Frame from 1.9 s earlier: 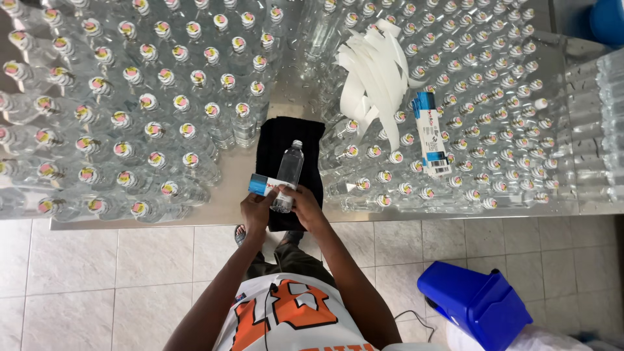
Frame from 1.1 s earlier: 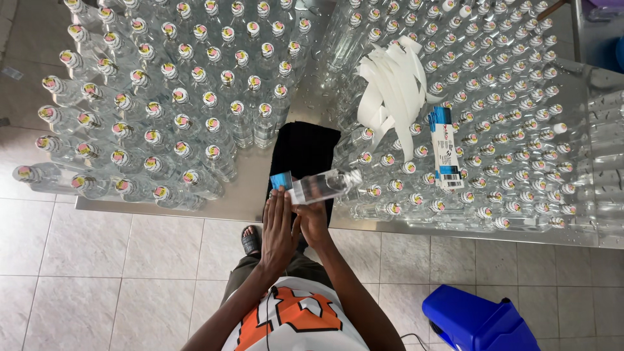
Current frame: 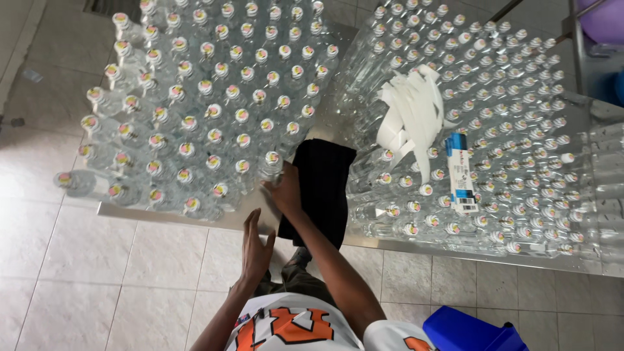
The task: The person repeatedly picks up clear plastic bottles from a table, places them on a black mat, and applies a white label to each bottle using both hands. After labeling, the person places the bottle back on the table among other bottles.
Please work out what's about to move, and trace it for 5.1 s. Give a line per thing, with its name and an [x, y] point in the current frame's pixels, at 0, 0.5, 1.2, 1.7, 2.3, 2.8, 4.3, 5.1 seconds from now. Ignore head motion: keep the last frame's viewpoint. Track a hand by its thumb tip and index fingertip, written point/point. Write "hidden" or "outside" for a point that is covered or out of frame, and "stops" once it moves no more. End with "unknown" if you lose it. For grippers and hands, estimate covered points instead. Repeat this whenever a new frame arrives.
clear plastic bottle: hidden hidden [366, 67] [346, 130] [319, 201] [328, 203] stops
blue and white label: hidden hidden [458, 161] [459, 161] [362, 212] [341, 215] [330, 224] [351, 236]
left hand: [272, 231]/[259, 209] [311, 175]/[320, 173] [366, 76]/[357, 54] [350, 136]/[321, 111] [328, 184]/[316, 171] [323, 186]/[325, 184] [299, 218]/[303, 214] [338, 222]/[336, 210]
right hand: [260, 180]/[280, 159] [341, 219]/[340, 211] [447, 181]/[455, 176] [468, 181]/[470, 175] [374, 231]/[375, 220] [356, 230]/[357, 217] [358, 236]/[357, 228] [376, 227]/[370, 221]

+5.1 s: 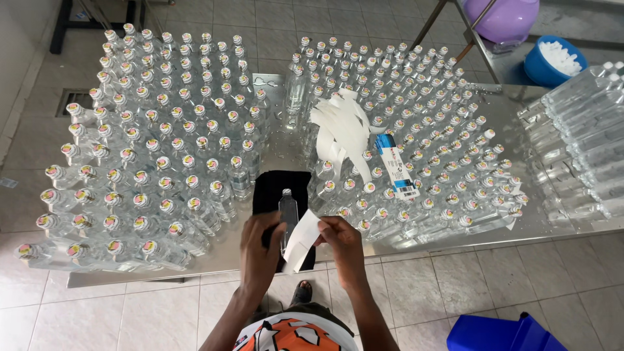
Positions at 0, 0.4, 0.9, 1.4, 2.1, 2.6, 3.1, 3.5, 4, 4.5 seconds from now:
blue and white label: [301, 240] [314, 233] [347, 225] [383, 201] [421, 172] [318, 172] [288, 208] [289, 234] [290, 240] [289, 241]
white backing paper strip: hidden hidden hidden [366, 182] [359, 129] hidden hidden hidden hidden hidden
left hand: [282, 227]/[279, 218] [323, 236]/[320, 213] [350, 209]/[363, 203] [355, 173]/[373, 176] [375, 160]/[380, 162] [304, 176]/[300, 168] [278, 207]/[278, 207] [277, 233]/[274, 244] [279, 239]/[277, 248] [278, 240]/[277, 248]
right hand: [320, 225]/[316, 222] [332, 223]/[328, 218] [356, 221]/[350, 217] [407, 219]/[400, 214] [445, 184]/[439, 181] [354, 180]/[341, 163] [299, 214]/[291, 223] [303, 238]/[304, 245] [305, 243]/[305, 250] [304, 243]/[303, 252]

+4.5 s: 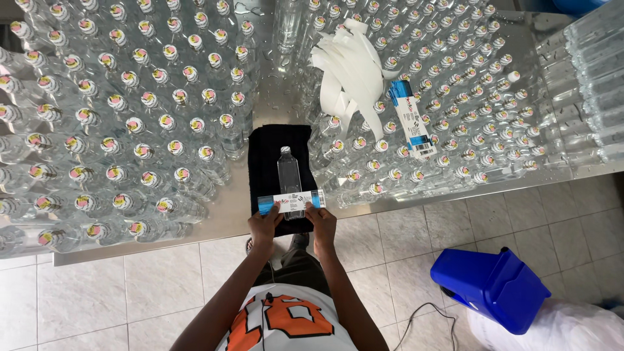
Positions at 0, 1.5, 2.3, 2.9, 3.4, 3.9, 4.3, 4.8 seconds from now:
clear plastic bottle: [290, 182] [286, 180] [280, 176] [267, 216] [210, 206] [208, 211] stops
blue and white label: [292, 202] [281, 197] [266, 198] [260, 221] hidden hidden hidden hidden
left hand: [280, 202]/[279, 209] [275, 200]/[276, 206] [265, 216]/[248, 200] [268, 231]/[251, 208] [213, 249]/[192, 240] [274, 219]/[287, 198] [353, 215]/[361, 176] [292, 39]/[277, 10]
right hand: [307, 203]/[306, 212] [297, 199]/[299, 191] [273, 203]/[273, 185] [257, 237]/[256, 199] [211, 220]/[218, 187] [280, 204]/[280, 173] [365, 179]/[326, 161] [396, 179]/[389, 164]

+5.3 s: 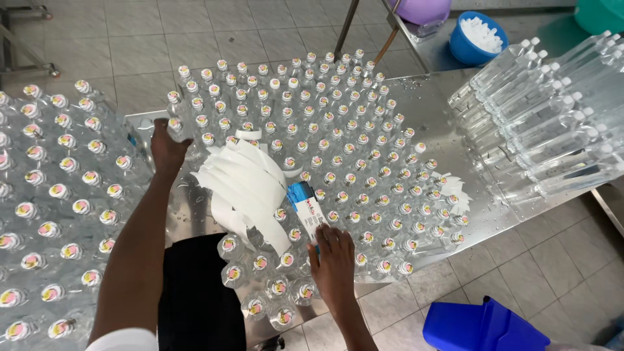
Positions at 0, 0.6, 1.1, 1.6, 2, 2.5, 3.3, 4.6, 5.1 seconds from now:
clear plastic bottle: [180, 135] [153, 250] [207, 318] [207, 325] stops
blue and white label: [309, 213] [309, 209] [291, 237] [201, 336] outside outside outside [270, 334] [293, 321]
left hand: [193, 137]/[168, 121] [164, 247]/[116, 236] [214, 291]/[204, 289] [133, 326]/[165, 300] outside/[120, 349] outside outside outside/[272, 325] [272, 293]/[279, 284]
right hand: [309, 243]/[316, 229] [320, 233]/[319, 231] [306, 263]/[306, 255] [231, 349]/[237, 324] outside outside outside/[240, 350] [291, 325]/[287, 315] [316, 331]/[312, 325]

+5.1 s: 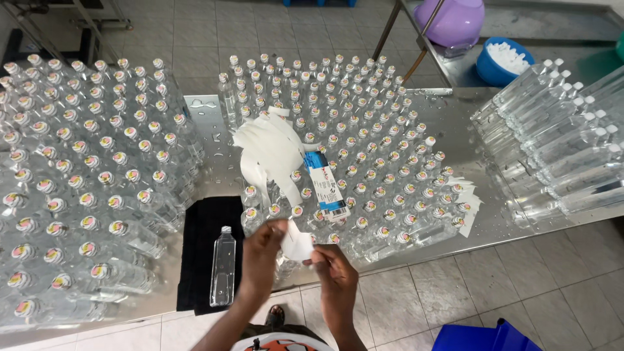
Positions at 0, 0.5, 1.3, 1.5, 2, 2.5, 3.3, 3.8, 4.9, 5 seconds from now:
blue and white label: [298, 247] [371, 236] [217, 221] [205, 233] [222, 284] [226, 283] [228, 285] [227, 286] [217, 279] [216, 277]
white backing paper strip: [291, 237] [280, 138] [239, 153] hidden hidden hidden hidden hidden hidden hidden
left hand: [284, 222]/[291, 220] [254, 110]/[252, 108] [215, 222]/[210, 207] [187, 239]/[184, 239] [202, 281]/[205, 286] [208, 281]/[209, 284] [209, 285]/[211, 289] [210, 286]/[210, 290] [213, 280]/[211, 287] [213, 280]/[211, 286]
right hand: [316, 254]/[314, 249] [397, 245]/[394, 235] [237, 220]/[224, 207] [217, 275]/[208, 274] [243, 281]/[247, 280] [244, 280]/[247, 281] [245, 282]/[248, 282] [242, 283]/[247, 283] [215, 273]/[238, 268] [207, 271]/[237, 267]

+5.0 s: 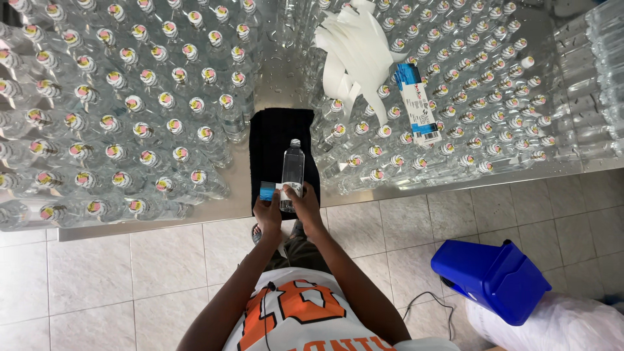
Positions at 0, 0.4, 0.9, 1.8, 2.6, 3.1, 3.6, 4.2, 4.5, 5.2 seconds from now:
clear plastic bottle: [293, 175] [288, 169] [284, 165] [254, 183] [229, 169] [229, 169] [229, 169] hidden hidden hidden
clear plastic bottle: outside outside outside outside outside outside outside outside [280, 15] [290, 142]
blue and white label: [285, 191] [279, 189] [262, 179] [243, 194] hidden hidden hidden hidden hidden hidden
blue and white label: hidden hidden hidden hidden hidden hidden hidden [411, 114] [413, 111] [426, 128]
left hand: [279, 194]/[278, 199] [264, 194]/[251, 189] [275, 208]/[253, 187] [254, 201]/[234, 180] [241, 198]/[248, 193] [356, 113]/[340, 67] [312, 49]/[323, 90] [299, 1]/outside [295, 4]/outside [301, 127]/[278, 114]
right hand: [282, 185]/[302, 183] [280, 187]/[285, 176] [263, 194]/[267, 164] [243, 197]/[247, 169] [253, 173]/[256, 151] [468, 199]/[500, 158] [432, 141]/[432, 130] [407, 145]/[414, 138] [414, 137]/[416, 133] [448, 148]/[445, 140]

